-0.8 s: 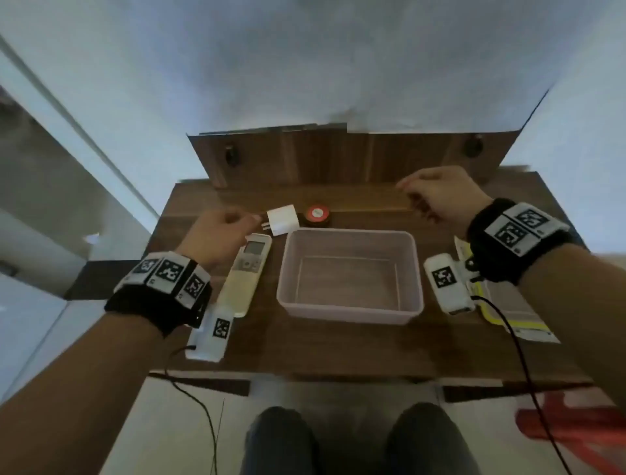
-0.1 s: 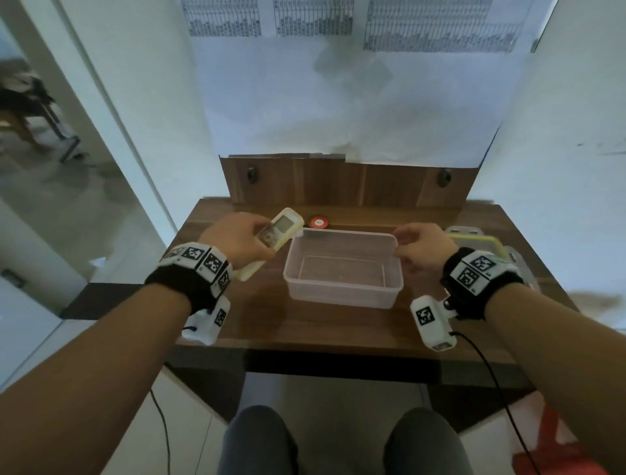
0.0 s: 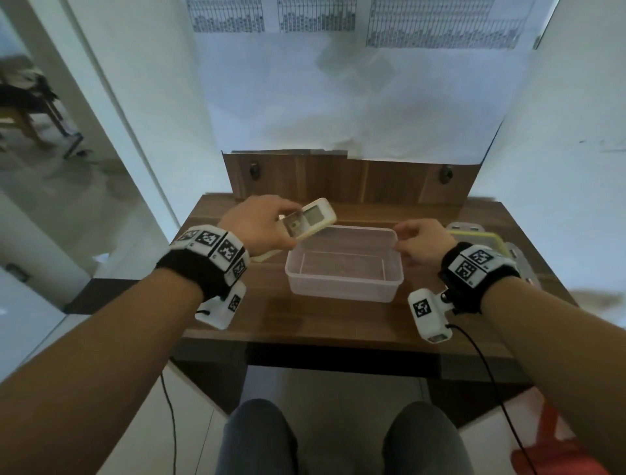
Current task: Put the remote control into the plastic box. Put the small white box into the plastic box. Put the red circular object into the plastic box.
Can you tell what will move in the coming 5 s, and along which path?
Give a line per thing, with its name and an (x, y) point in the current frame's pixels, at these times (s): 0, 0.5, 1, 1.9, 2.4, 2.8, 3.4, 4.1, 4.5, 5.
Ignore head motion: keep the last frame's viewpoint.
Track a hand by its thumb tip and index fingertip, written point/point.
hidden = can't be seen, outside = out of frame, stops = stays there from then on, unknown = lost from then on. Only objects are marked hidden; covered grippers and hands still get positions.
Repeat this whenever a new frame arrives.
cream remote control: (292, 229) (341, 277) (340, 290) stops
small white charger box: (292, 222) (292, 222) (292, 222) (293, 221) (303, 212) (325, 265) (322, 272) (322, 267) stops
left hand: (297, 240)/(302, 207) (338, 287)/(354, 259) (337, 304)/(354, 276) (299, 231)/(289, 208) (306, 228)/(304, 197) (325, 275)/(329, 246) (316, 279)/(334, 254) (333, 219)/(328, 216) (325, 216)/(321, 199) (319, 230)/(329, 217)
right hand: (392, 243)/(391, 230) (388, 252)/(384, 236) (391, 254)/(384, 237) (387, 250)/(382, 236) (387, 250)/(384, 236) (388, 251)/(385, 235) (387, 252)/(385, 235) (390, 251)/(387, 233) (400, 246)/(388, 252) (392, 253)/(384, 252)

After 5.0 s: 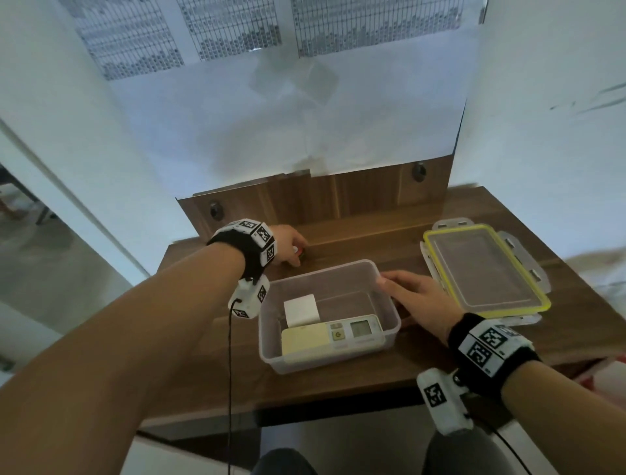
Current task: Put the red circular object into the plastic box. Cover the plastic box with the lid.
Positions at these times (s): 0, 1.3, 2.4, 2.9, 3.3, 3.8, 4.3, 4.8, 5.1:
red circular object: (299, 252) (354, 299) stops
clear lid with yellow rim: (483, 270) (483, 270) (483, 273) (463, 227) (397, 184) (333, 273) (329, 291) stops
left hand: (297, 262)/(306, 243) (345, 311)/(366, 287) (276, 304)/(255, 278) (284, 299)/(278, 278) (248, 280)/(228, 263) (258, 290)/(262, 279) (258, 310)/(258, 293) (262, 295)/(266, 290) (272, 295)/(266, 288)
right hand: (378, 279)/(371, 276) (377, 288)/(376, 287) (461, 336)/(461, 302) (489, 255)/(472, 234) (462, 158)/(463, 148) (389, 239)/(384, 243) (382, 275)/(382, 257) (384, 271)/(389, 258) (387, 272)/(383, 281)

